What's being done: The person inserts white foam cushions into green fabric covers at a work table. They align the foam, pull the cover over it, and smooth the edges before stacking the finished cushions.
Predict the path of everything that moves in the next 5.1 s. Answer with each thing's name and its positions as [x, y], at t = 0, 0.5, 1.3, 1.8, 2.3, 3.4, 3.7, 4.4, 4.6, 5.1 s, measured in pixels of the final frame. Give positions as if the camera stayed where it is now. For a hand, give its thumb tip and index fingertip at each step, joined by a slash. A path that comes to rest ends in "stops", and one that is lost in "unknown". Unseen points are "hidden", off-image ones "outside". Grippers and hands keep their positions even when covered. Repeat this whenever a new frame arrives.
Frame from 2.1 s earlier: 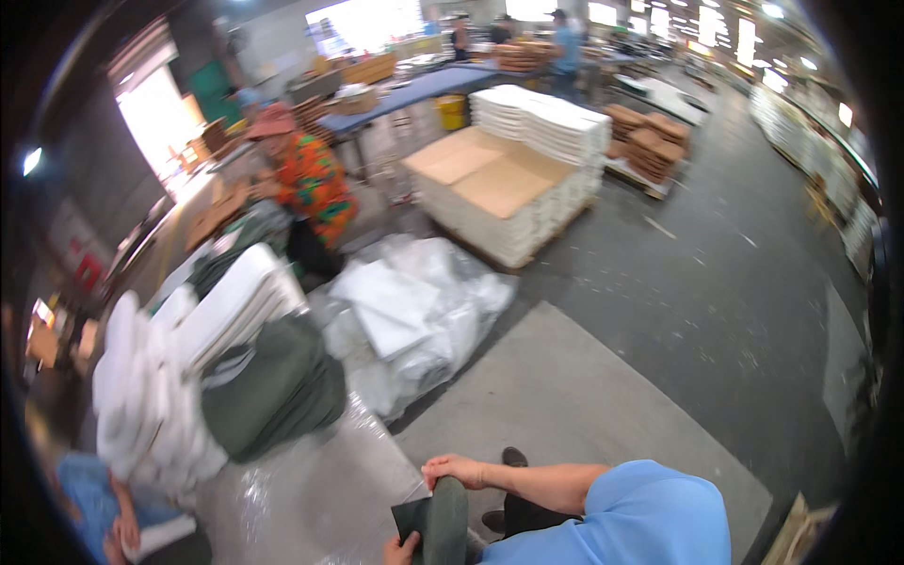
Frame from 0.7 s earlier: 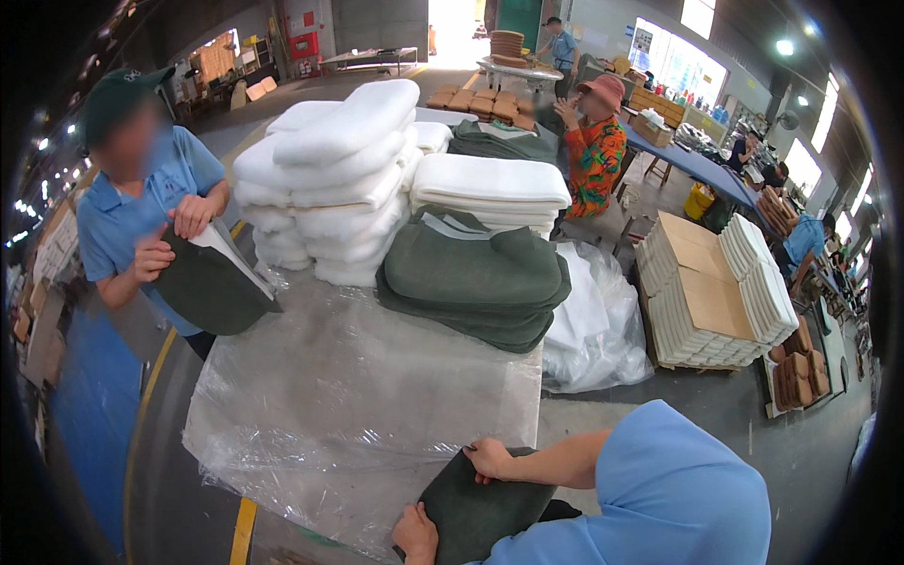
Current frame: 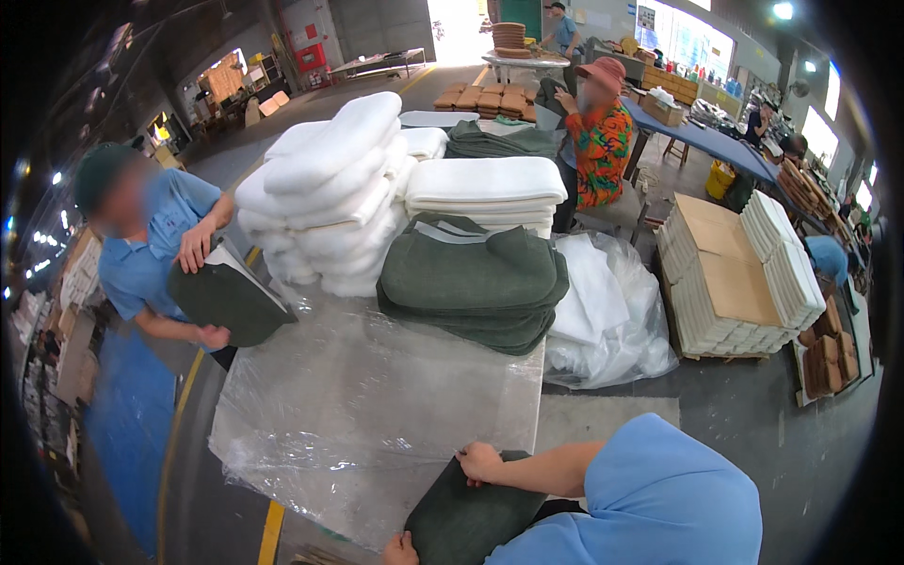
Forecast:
padded cushion with green cover: [469, 514] [467, 513] [474, 517] [465, 517] [453, 500] [459, 492] [454, 495] [462, 498] [479, 506] [453, 442]
left hand: [410, 527]/[404, 526] [403, 523]/[397, 524] [411, 558]/[408, 549] [384, 556]/[403, 552] [351, 563]/[377, 543] [372, 564]/[387, 546] outside/[388, 547] outside/[407, 557] outside/[411, 559] [501, 551]/[453, 527]
right hand: [454, 453]/[460, 463] [452, 455]/[459, 462] [499, 462]/[495, 465] [510, 426]/[491, 454] [518, 364]/[485, 395] [513, 378]/[495, 399] [515, 375]/[496, 399] [538, 398]/[525, 401] [540, 448]/[522, 451] [499, 456]/[488, 419]

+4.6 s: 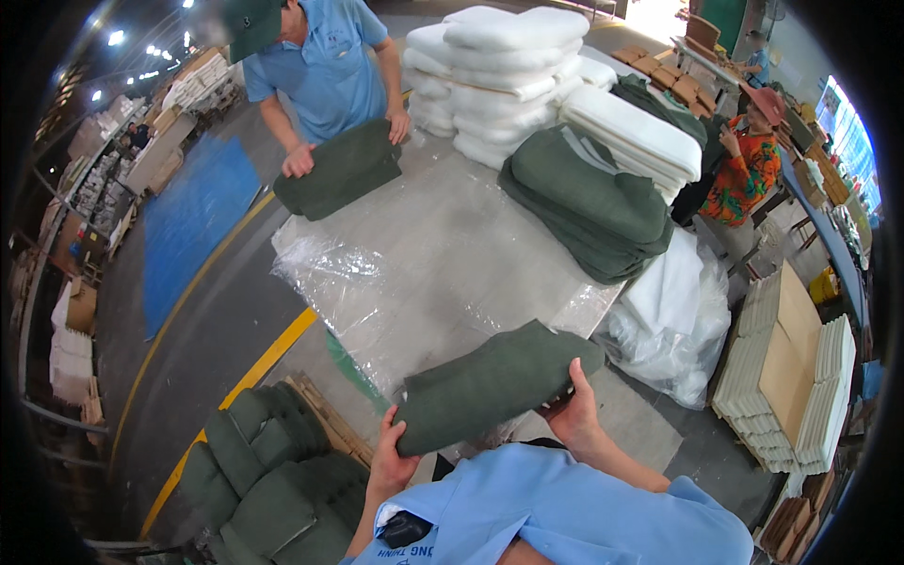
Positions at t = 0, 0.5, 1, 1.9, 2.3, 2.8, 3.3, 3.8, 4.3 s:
padded cushion with green cover: [494, 384] [518, 296] [470, 411] [482, 432] [484, 428] [480, 423] [489, 429] [488, 432] [495, 435]
left hand: [405, 426]/[401, 406] [483, 442]/[458, 395] [405, 392]/[423, 401] [445, 393]/[437, 399] [443, 385]/[435, 391] [408, 465]/[396, 463] [400, 457]/[398, 468] [394, 445]/[402, 466] [396, 439]/[407, 455]
right hand: [578, 359]/[558, 359] [550, 328]/[556, 296] [518, 411]/[478, 406] [471, 375]/[475, 371] [469, 363]/[473, 359] [542, 366]/[567, 361] [542, 358]/[569, 361] [544, 348]/[563, 358] [539, 351]/[549, 363]

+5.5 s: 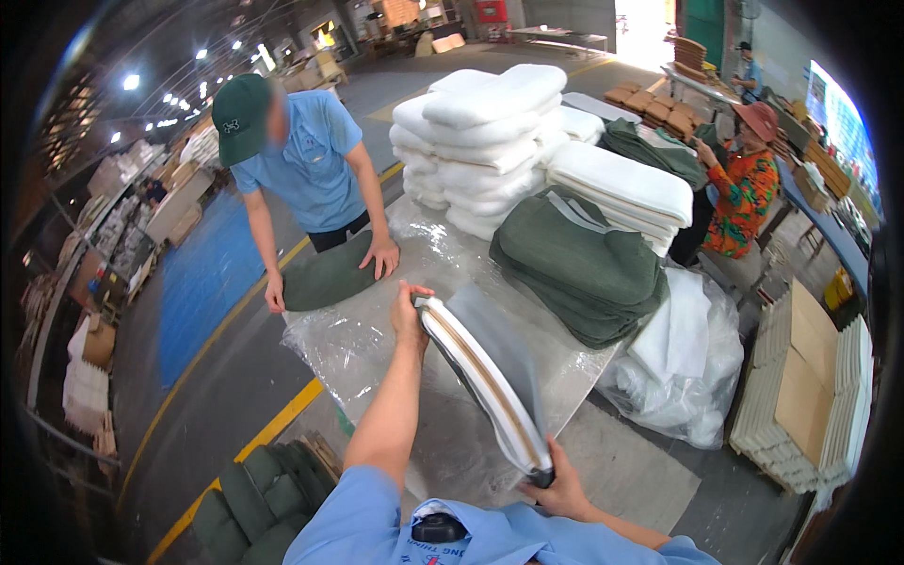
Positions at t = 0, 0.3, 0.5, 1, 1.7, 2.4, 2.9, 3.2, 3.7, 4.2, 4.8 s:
padded cushion with green cover: [487, 384] [488, 393] [511, 387] [507, 381] [504, 376] [508, 370] [516, 377] [512, 371] [511, 374] [495, 369] [486, 353]
left hand: [399, 278]/[423, 286] [410, 294]/[449, 296] [423, 297]/[463, 295] [422, 299]/[458, 292] [458, 308]/[454, 305] [455, 271]/[447, 277] [524, 288]/[513, 300] [481, 249]/[489, 252] [489, 340]/[506, 341] [443, 318]/[468, 327] [443, 286]/[461, 299]
right hand: [520, 485]/[543, 433] [540, 449]/[529, 427] [510, 336]/[500, 320] [460, 303]/[452, 300] [463, 294]/[457, 293] [460, 302]/[456, 305] [474, 310]/[466, 307] [483, 307]/[483, 315] [487, 312]/[489, 324] [476, 316]/[475, 325] [463, 315]/[464, 323]

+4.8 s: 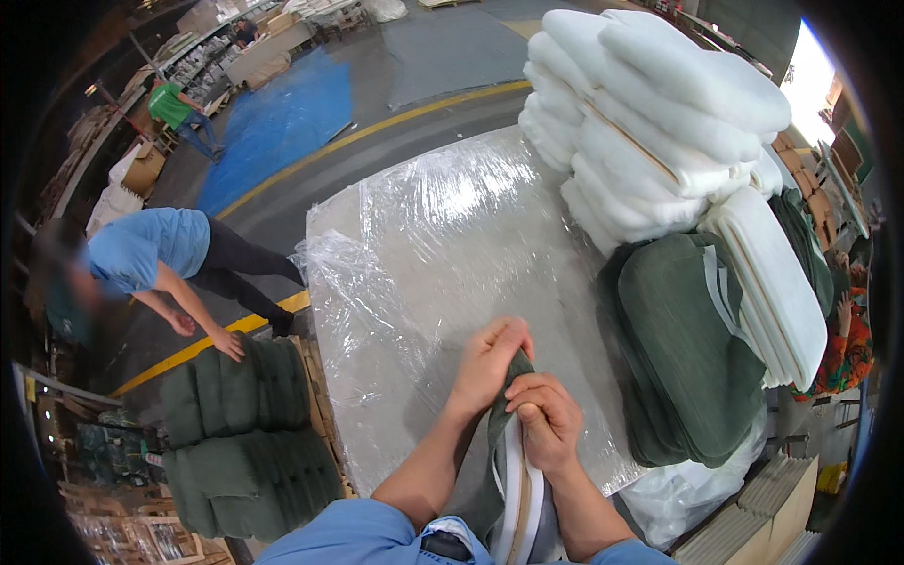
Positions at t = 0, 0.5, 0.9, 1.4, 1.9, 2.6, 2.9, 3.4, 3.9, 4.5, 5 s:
padded cushion with green cover: [517, 466] [513, 453] [514, 450] [510, 474] [458, 468] [508, 480] [527, 489] [540, 463] [541, 448] [547, 449] [559, 457]
left hand: [508, 320]/[525, 348] [499, 343]/[519, 356] [512, 326]/[528, 355] [516, 316]/[515, 337] [294, 413]/[313, 419] [448, 564]/[442, 538] outside/[498, 539] [539, 532]/[515, 480] [579, 339]/[585, 313] [593, 319]/[597, 322] [582, 327]/[586, 346]
right hand: [515, 404]/[511, 405] [511, 411]/[507, 415] [517, 399]/[512, 406] [510, 388]/[507, 380] [600, 476]/[563, 470] [620, 353]/[590, 357] [591, 406]/[605, 363] [603, 338]/[597, 341] [589, 347]/[586, 350] [584, 348]/[589, 358] [582, 375]/[590, 380]

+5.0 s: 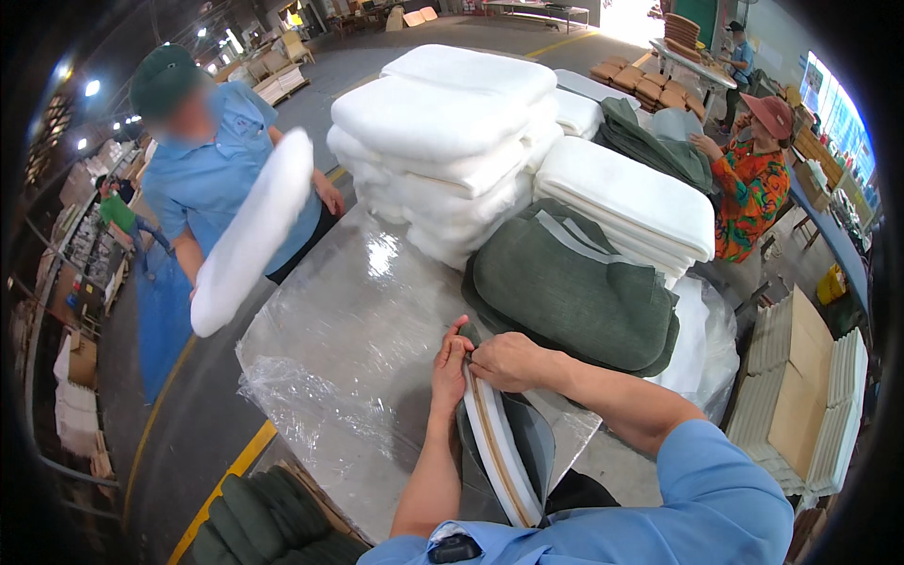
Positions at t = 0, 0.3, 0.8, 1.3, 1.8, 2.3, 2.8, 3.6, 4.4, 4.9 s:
padded cushion with green cover: [499, 438] [500, 440] [493, 438] [484, 439] [466, 445] [495, 415] [470, 477] [428, 483] [497, 492] [502, 490]
left hand: [458, 336]/[472, 347] [459, 340]/[473, 351] [456, 349]/[467, 356] [447, 346]/[458, 354] [422, 341]/[433, 349] [495, 375]/[463, 319] [479, 479]/[433, 435] outside/[355, 545] outside/[444, 528] [475, 469]/[454, 451]
right hand: [476, 369]/[489, 370] [474, 374]/[488, 374] [459, 315]/[454, 335] [438, 317]/[445, 340] [457, 321]/[446, 339] [508, 270]/[501, 281] [459, 410]/[458, 407] [470, 402]/[473, 416] [550, 437]/[543, 437] [504, 430]/[495, 419]

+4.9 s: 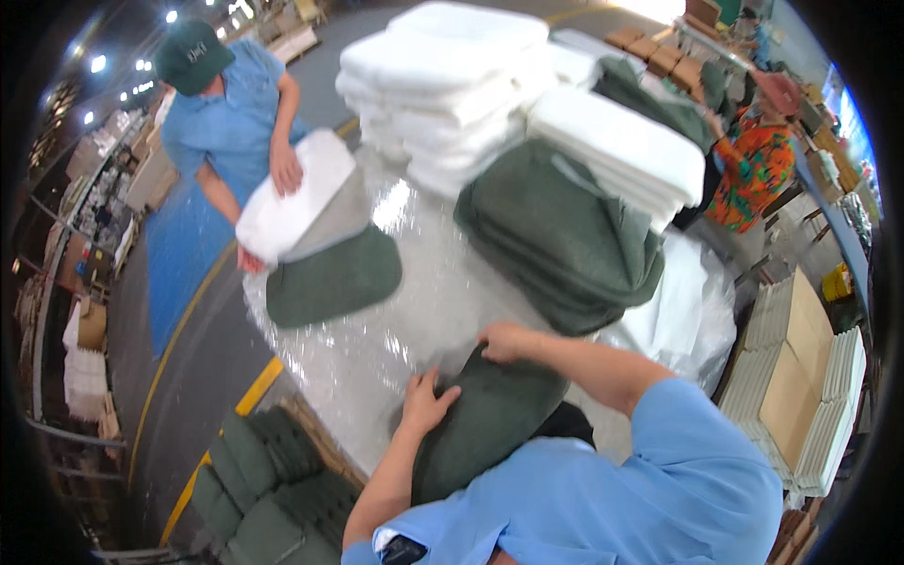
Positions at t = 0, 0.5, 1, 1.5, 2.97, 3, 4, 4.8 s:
padded cushion with green cover: [483, 417] [472, 410] [474, 399] [464, 401] [425, 304] [433, 306] [485, 433] [493, 432]
left hand: [457, 391]/[439, 373] [432, 392]/[420, 400] [420, 387]/[417, 393] [390, 404]/[382, 405] [378, 443]/[384, 412] [372, 446]/[379, 417] [445, 407]/[440, 411] [445, 399]/[436, 404]
right hand: [487, 354]/[480, 346] [467, 346]/[463, 348] [457, 337]/[456, 344] [444, 347]/[443, 339] [509, 352]/[492, 311] [521, 356]/[500, 318] [479, 377]/[473, 366] [467, 368]/[464, 362]

